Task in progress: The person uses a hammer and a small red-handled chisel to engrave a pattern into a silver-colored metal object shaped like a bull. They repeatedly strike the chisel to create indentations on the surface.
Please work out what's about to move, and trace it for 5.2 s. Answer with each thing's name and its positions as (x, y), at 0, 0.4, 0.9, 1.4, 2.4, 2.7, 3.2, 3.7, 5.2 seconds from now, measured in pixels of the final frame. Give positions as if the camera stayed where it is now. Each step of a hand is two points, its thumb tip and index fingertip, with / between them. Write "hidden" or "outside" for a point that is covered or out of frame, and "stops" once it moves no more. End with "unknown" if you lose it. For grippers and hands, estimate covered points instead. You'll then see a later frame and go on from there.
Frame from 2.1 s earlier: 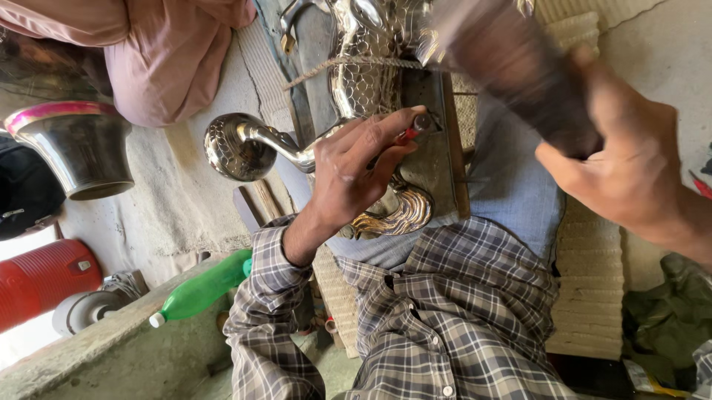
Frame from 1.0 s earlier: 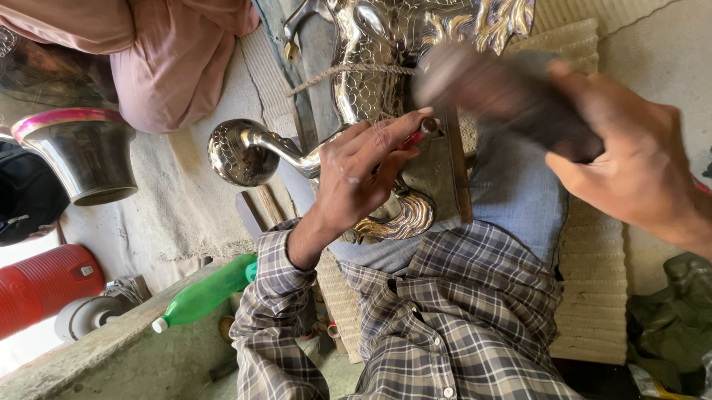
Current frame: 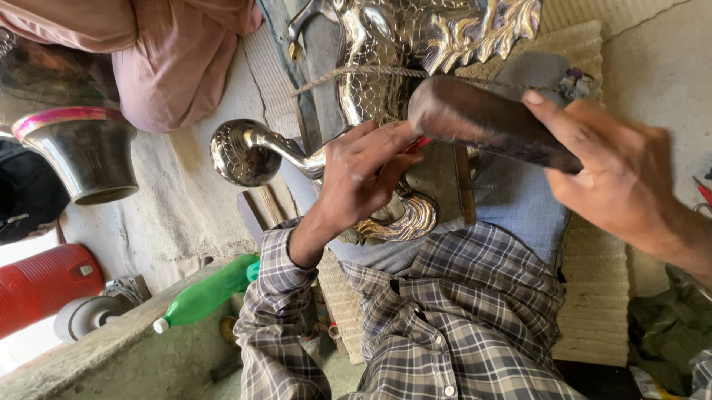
dark wooden mallet bar: (495, 124) (528, 112) (536, 96) (492, 131) (559, 105) (492, 124) (522, 108) (543, 100) (493, 135)
small red-handled chisel: (418, 144) (414, 151) (416, 146) (414, 151) (426, 151) (426, 152) (427, 154) (424, 149) (422, 161)
left hand: (409, 156)/(422, 130) (415, 161)/(420, 132) (412, 161)/(419, 129) (423, 155)/(425, 144) (422, 172)/(436, 128) (420, 173)/(437, 140) (425, 177)/(442, 130) (423, 171)/(436, 125) (425, 178)/(435, 149)
right hand: (555, 148)/(552, 104) (515, 177)/(548, 129) (541, 161)/(553, 108) (564, 156)/(551, 113) (544, 162)/(589, 104) (555, 158)/(547, 126) (536, 159)/(560, 99) (549, 160)/(568, 89) (557, 160)/(533, 96)

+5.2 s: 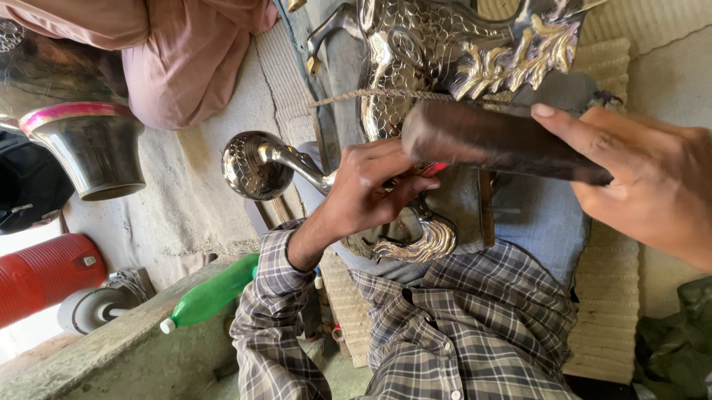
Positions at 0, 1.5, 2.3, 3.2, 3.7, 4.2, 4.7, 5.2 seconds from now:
dark wooden mallet bar: (506, 144) (556, 102) (585, 99) (550, 137) (586, 130) (638, 120) (612, 90) (530, 118)
small red-handled chisel: (432, 169) (435, 164) (439, 163) (393, 130) (414, 152) (430, 167) (433, 158) (433, 156)
left hand: (434, 186)/(447, 158) (430, 184)/(441, 145) (429, 183)/(448, 140) (403, 149)/(398, 100) (417, 180)/(416, 123) (432, 188)/(445, 140) (430, 179)/(440, 131) (432, 179)/(442, 128)
right hand: (571, 172)/(553, 107) (576, 167)/(579, 86) (576, 162)/(597, 80) (555, 181)/(577, 133) (548, 192)/(577, 179) (580, 190)/(599, 190) (587, 168)/(590, 125) (576, 153)/(585, 129)

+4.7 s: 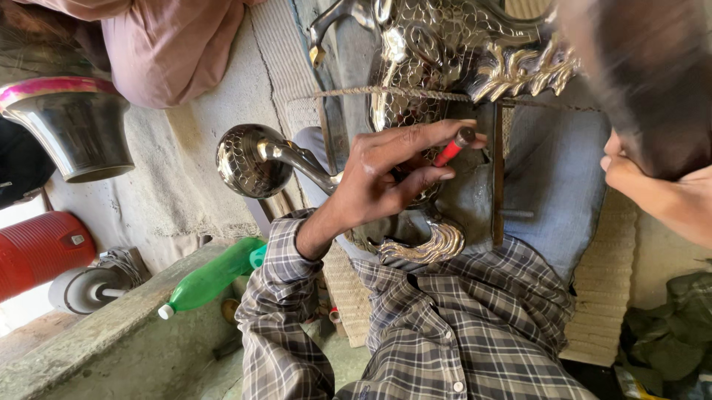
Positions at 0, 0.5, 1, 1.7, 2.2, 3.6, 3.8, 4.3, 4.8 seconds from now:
dark wooden mallet bar: (645, 78) (551, 106) (549, 115) (553, 119) (593, 101) (519, 124) (510, 143) (551, 84) (586, 145)
small red-handled chisel: (448, 153) (448, 151) (445, 154) (445, 155) (444, 157) (428, 163) (426, 162) (420, 162) (390, 139)
left hand: (443, 174)/(458, 126) (446, 174)/(461, 123) (442, 175)/(456, 127) (441, 177)/(458, 129) (436, 183)/(452, 134) (420, 175)/(439, 143) (421, 174)/(438, 157) (420, 178)/(425, 144) (402, 157)/(392, 115)
right hand: (609, 161)/(617, 115) (598, 145)/(612, 121) (605, 157)/(596, 118) (604, 153)/(615, 103) (604, 144)/(596, 102) (587, 155)/(585, 128) (596, 157)/(574, 113) (615, 134)/(594, 88) (562, 181)/(594, 145)

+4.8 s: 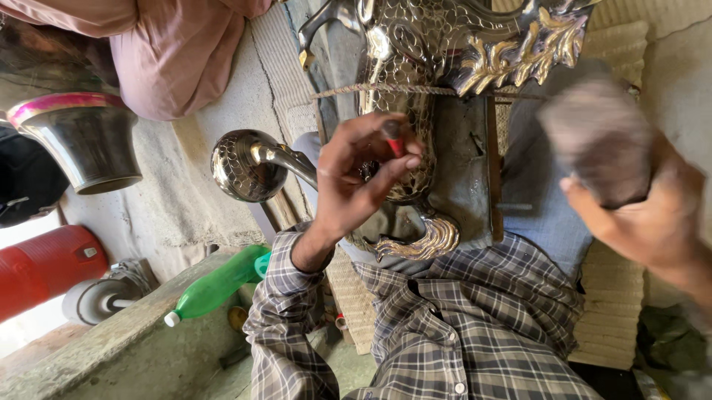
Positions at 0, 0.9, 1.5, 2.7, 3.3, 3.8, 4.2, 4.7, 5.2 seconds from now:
dark wooden mallet bar: (601, 144) (600, 127) (498, 148) (586, 95) (520, 138) (587, 99) (504, 138) (532, 112) (593, 89)
small red-handled chisel: (396, 144) (420, 163) (427, 169) (434, 171) stops
left hand: (410, 162)/(397, 120) (417, 181)/(424, 141) (422, 184)/(435, 159) (415, 191)/(436, 156) (426, 190)/(448, 147) (421, 194)/(441, 154) (424, 193)/(445, 144) (425, 192)/(448, 145) (428, 196)/(446, 151)
right hand: (578, 183)/(609, 144) (555, 191)/(579, 166) (541, 180)/(545, 143) (536, 180)/(552, 157) (536, 182)/(554, 126) (549, 175)/(560, 136) (543, 174)/(542, 130) (548, 175)/(556, 117) (555, 177)/(557, 128)

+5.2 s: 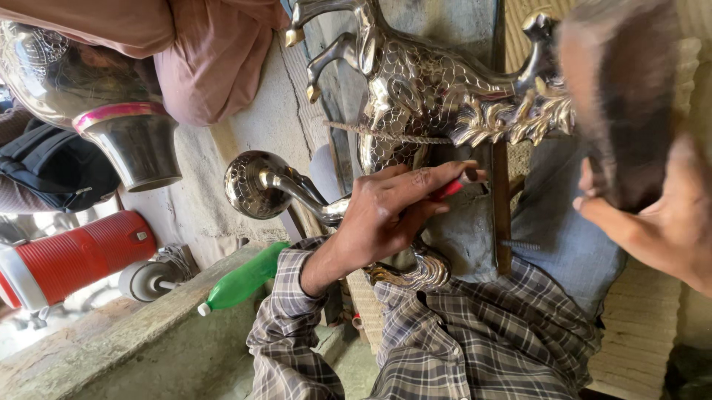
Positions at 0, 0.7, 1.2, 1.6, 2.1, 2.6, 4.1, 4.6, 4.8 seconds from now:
dark wooden mallet bar: (623, 106) (632, 145) (599, 126) (554, 145) (623, 141) outside (519, 183) (525, 154) (534, 138)
small red-handled chisel: (449, 189) (442, 190) (448, 189) (452, 188) (416, 187) (442, 175) hidden hidden hidden
left hand: (441, 208)/(459, 166) (443, 207)/(451, 165) (442, 209)/(453, 166) (451, 210)/(462, 159) (434, 201)/(427, 163) (456, 180)/(449, 155) (429, 175)/(433, 155) (450, 153)/(451, 143) (464, 152)/(467, 143)
right hand: (576, 194)/(580, 145) (599, 208)/(644, 186) (610, 212)/(613, 154) (597, 195)/(581, 133) (614, 204)/(658, 149) (625, 210)/(684, 191) (660, 181)/(562, 204) (674, 177)/(615, 170) (680, 163)/(599, 147)

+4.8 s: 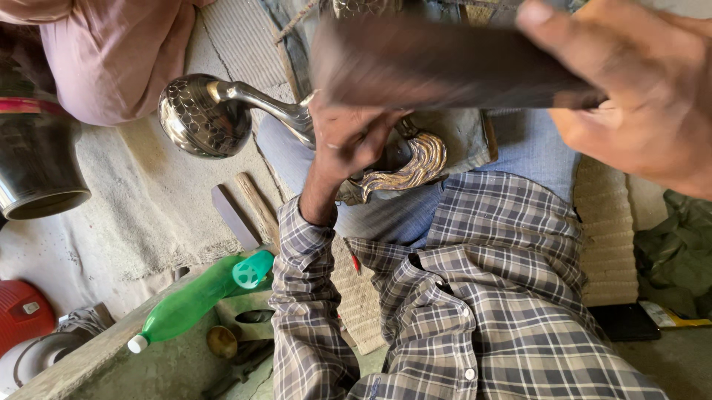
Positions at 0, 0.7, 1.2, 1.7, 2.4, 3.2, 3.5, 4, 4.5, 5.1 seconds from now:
dark wooden mallet bar: (451, 67) (515, 38) (504, 47) (490, 84) (651, 71) (686, 146) (550, 111) (556, 77) (572, 61) (647, 38)
small red-handled chisel: hidden (409, 104) (412, 105) (402, 100) (386, 91) (425, 109) (427, 120) (433, 114) (435, 113) (429, 111)
left hand: (392, 117)/(393, 105) (409, 108)/(410, 85) (404, 111)/(411, 93) (409, 121)/(418, 106) (398, 107)/(390, 63) (424, 126)/(434, 90) (422, 127)/(436, 106) (422, 124)/(440, 95) (412, 127)/(438, 94) (417, 130)/(435, 89)
right hand: (562, 70)/(506, 41) (555, 81)/(536, 2) (572, 72)/(561, 5) (579, 83)/(535, 35) (553, 126)/(595, 97) (647, 130)/(660, 130) (621, 129)/(648, 98) (606, 118)/(605, 64) (604, 114)/(617, 72) (597, 111)/(596, 92)

